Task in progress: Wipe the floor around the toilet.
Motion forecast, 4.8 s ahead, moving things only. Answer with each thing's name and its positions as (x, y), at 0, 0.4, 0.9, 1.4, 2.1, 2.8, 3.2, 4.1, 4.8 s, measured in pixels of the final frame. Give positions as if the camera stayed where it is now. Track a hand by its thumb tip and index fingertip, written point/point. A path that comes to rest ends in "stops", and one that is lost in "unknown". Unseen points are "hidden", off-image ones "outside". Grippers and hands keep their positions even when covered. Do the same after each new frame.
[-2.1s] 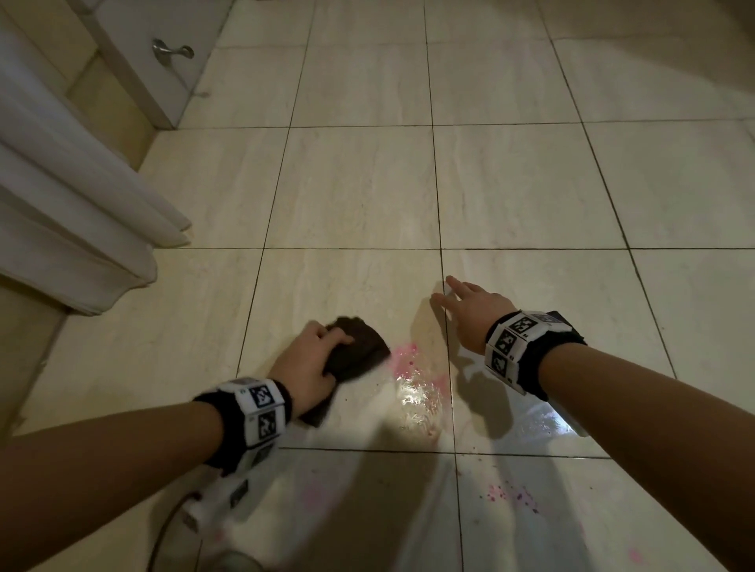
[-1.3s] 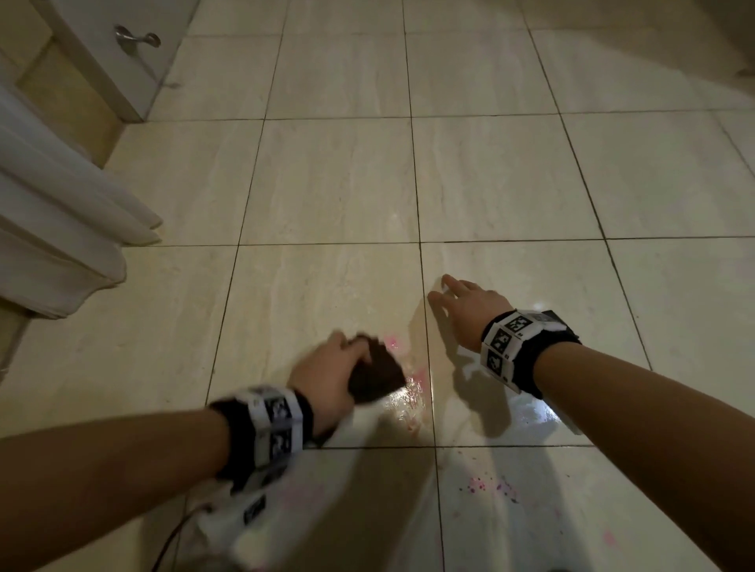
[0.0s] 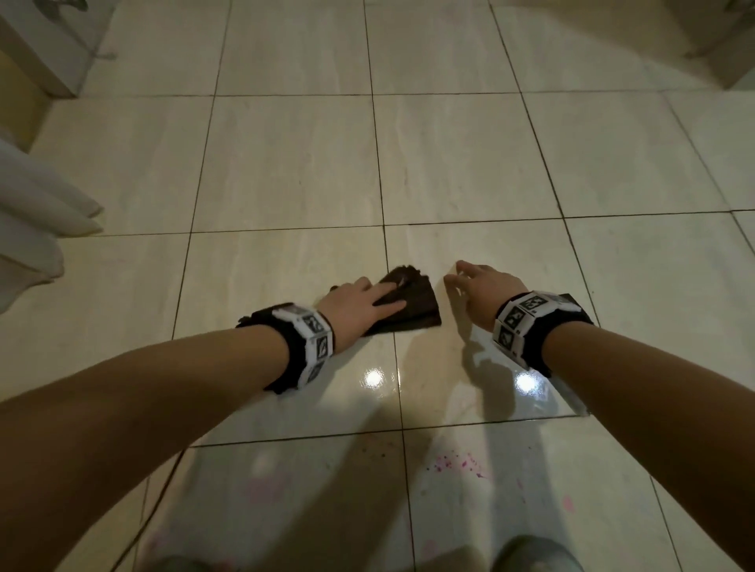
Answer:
dark brown cleaning cloth: (401, 303) (405, 383) (376, 370) (398, 349) (324, 294) (204, 291) (226, 294) (148, 220) (210, 318)
left hand: (367, 319)/(409, 294) (384, 344)/(405, 322) (295, 328)/(336, 292) (292, 328)/(337, 293) (218, 349)/(254, 308) (147, 302)/(167, 269) (188, 327)/(218, 295) (128, 232)/(137, 203) (182, 328)/(206, 299)
right hand: (472, 300)/(447, 279) (430, 377)/(401, 338) (403, 387)/(368, 351) (411, 375)/(389, 326) (350, 309)/(311, 261) (232, 290)/(201, 257) (256, 282)/(251, 252) (277, 330)/(262, 283) (255, 288)/(243, 253)

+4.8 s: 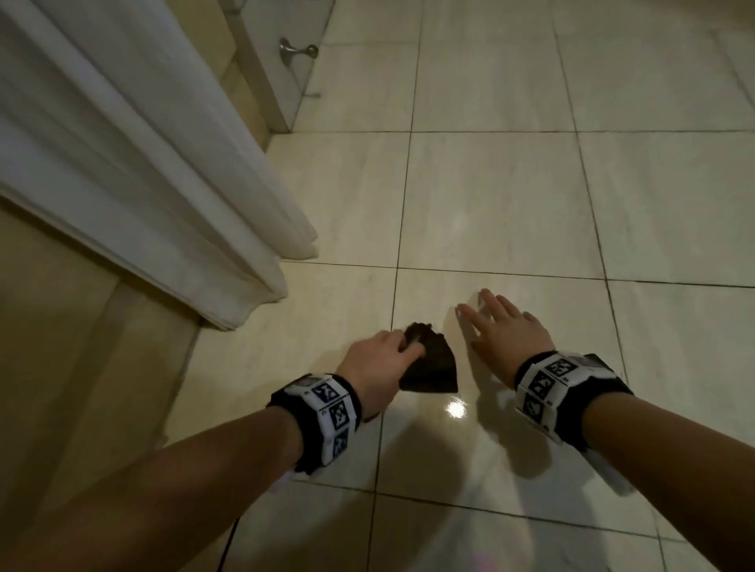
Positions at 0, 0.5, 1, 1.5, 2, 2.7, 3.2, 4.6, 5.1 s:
dark brown cleaning cloth: (425, 362) (291, 270) (360, 327) (256, 270) (336, 346) (346, 367) (385, 329) (414, 427) (473, 396)
left hand: (399, 369)/(419, 341) (282, 295)/(281, 260) (334, 337)/(352, 304) (246, 302)/(249, 265) (310, 376)/(325, 335) (324, 432)/(334, 375) (362, 357)/(381, 314) (384, 459)/(404, 424) (450, 393)/(482, 371)
right hand: (473, 337)/(458, 297) (440, 343)/(417, 307) (432, 330)/(407, 292) (433, 333)/(411, 299) (433, 342)/(406, 308) (430, 369)/(405, 331) (487, 351)/(463, 313) (482, 378)/(450, 340) (501, 362)/(484, 321)

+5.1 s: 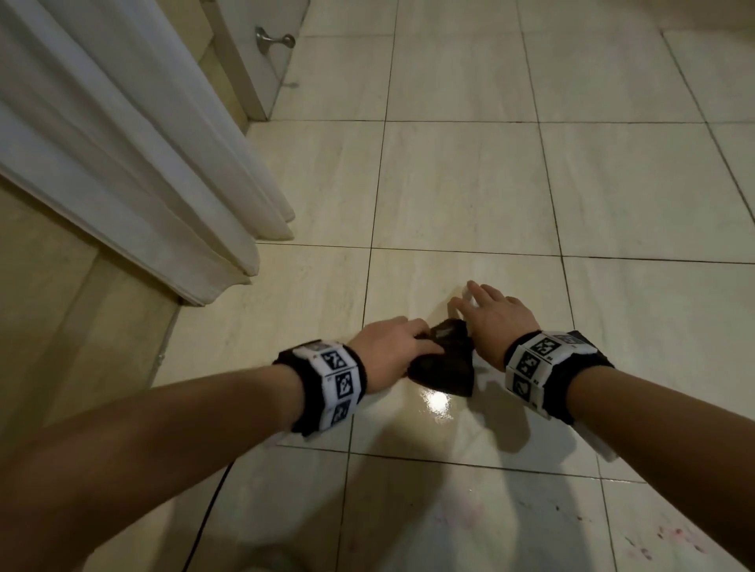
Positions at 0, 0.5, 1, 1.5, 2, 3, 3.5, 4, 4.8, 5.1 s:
dark brown cleaning cloth: (440, 360) (484, 464) (434, 447) (481, 310) (500, 335) (503, 406) (480, 378) (477, 377) (432, 428) (320, 490)
left hand: (419, 358)/(448, 337) (461, 447)/(485, 435) (365, 384)/(383, 316) (364, 386)/(383, 315) (364, 386)/(383, 312) (418, 401)/(445, 334) (407, 428)/(420, 342) (401, 427)/(421, 341) (320, 418)/(346, 368) (248, 464)/(269, 414)
right hand: (466, 330)/(451, 294) (493, 370)/(471, 341) (471, 499)/(425, 429) (494, 327)/(480, 281) (523, 364)/(502, 309) (522, 411)/(499, 372) (494, 374)/(477, 347) (484, 366)/(474, 346) (444, 427)/(420, 390) (326, 489)/(304, 450)

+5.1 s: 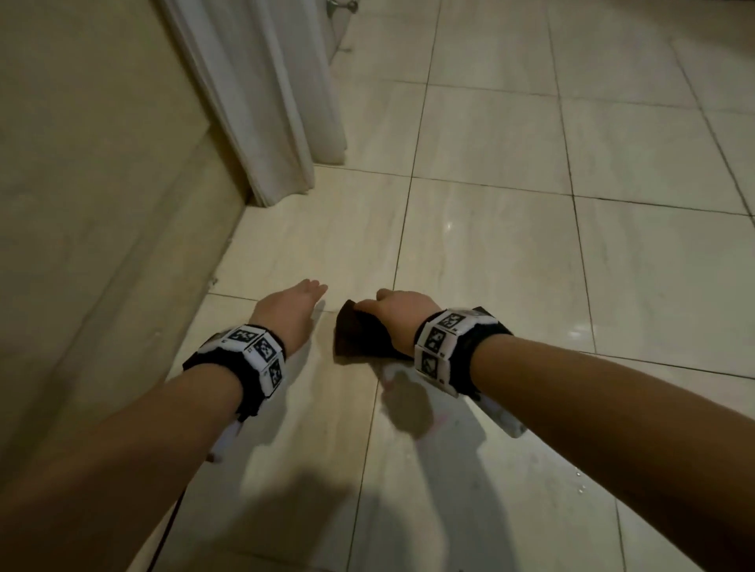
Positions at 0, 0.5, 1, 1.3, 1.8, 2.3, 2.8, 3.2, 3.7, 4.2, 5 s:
dark brown cleaning cloth: (368, 334) (397, 343) (371, 290) (375, 293) (394, 364) (351, 316) (342, 359) (220, 321) (338, 403) (212, 374) (210, 445)
left hand: (311, 308)/(328, 276) (383, 348)/(407, 313) (365, 302)/(366, 281) (355, 305)/(370, 279) (368, 361)/(393, 343) (330, 335)/(346, 304) (311, 377)/(333, 350) (217, 336)/(208, 305) (306, 451)/(332, 395) (201, 406)/(199, 353) (205, 478)/(193, 426)
right hand: (374, 329)/(356, 305) (456, 357)/(426, 314) (482, 360)/(449, 307) (471, 359)/(439, 311) (462, 367)/(434, 323) (426, 386)/(407, 344) (425, 388)/(407, 346) (393, 392)/(374, 352) (406, 378)/(380, 342) (419, 386)/(394, 347) (423, 399)/(393, 356)

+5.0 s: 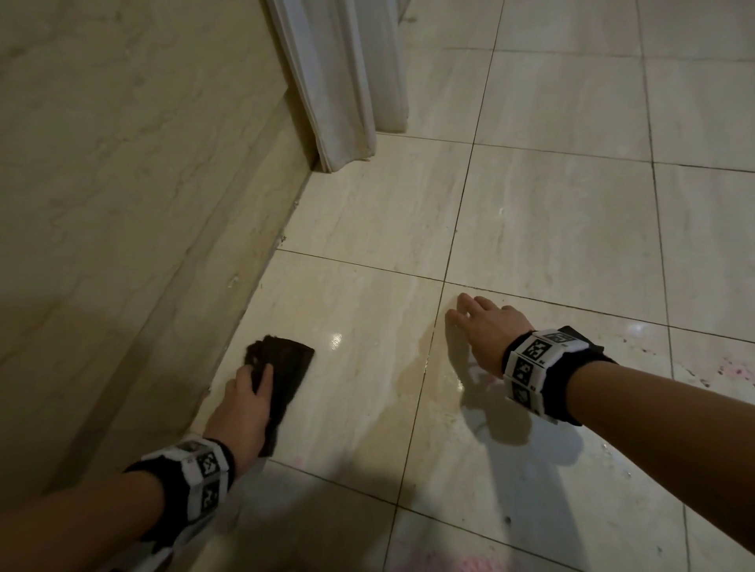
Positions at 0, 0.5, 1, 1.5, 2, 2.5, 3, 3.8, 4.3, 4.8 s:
dark brown cleaning cloth: (278, 377) (383, 334) (436, 418) (400, 438) (472, 311) (435, 390) (541, 293) (585, 333) (471, 453) (654, 329)
left hand: (275, 405)/(265, 360) (366, 358)/(380, 321) (402, 436)/(443, 399) (355, 402)/(377, 323) (370, 404)/(400, 314) (373, 404)/(401, 313) (411, 401)/(428, 308) (442, 392)/(473, 305) (447, 391)/(470, 306) (485, 415)/(499, 319)
right hand: (477, 353)/(448, 312) (489, 362)/(465, 315) (492, 363)/(464, 323) (426, 473)/(374, 426) (475, 325)/(466, 283) (454, 446)/(437, 397) (557, 333)/(543, 274) (603, 356)/(591, 292) (502, 486)/(465, 437) (671, 370)/(655, 319)

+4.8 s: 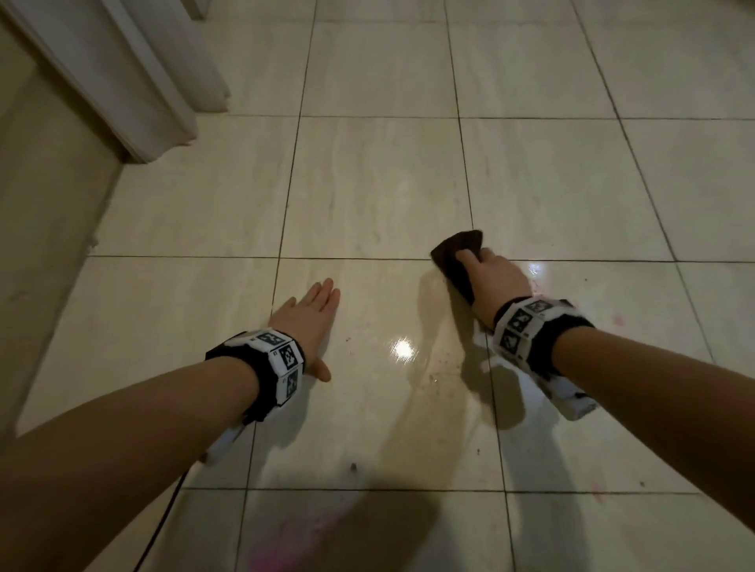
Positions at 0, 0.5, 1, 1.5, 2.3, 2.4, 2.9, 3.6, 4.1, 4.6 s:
dark brown cleaning cloth: (459, 264) (451, 293) (410, 382) (378, 273) (451, 270) (433, 292) (427, 376) (495, 357) (520, 314) (462, 436)
left hand: (330, 377)/(334, 284) (330, 378)/(336, 283) (327, 378)/(335, 285) (285, 380)/(296, 288) (301, 404)/(314, 302) (300, 403)/(314, 303) (379, 358)/(377, 276) (439, 389)/(441, 295) (415, 389)/(436, 296) (397, 380)/(432, 296)
right hand: (475, 297)/(459, 256) (470, 322)/(453, 268) (431, 445)/(415, 386) (395, 308)/(373, 261) (473, 296)/(449, 248) (449, 320)/(424, 278) (458, 409)/(424, 371) (512, 393)/(490, 357) (540, 335)/(513, 292) (499, 472)/(469, 436)

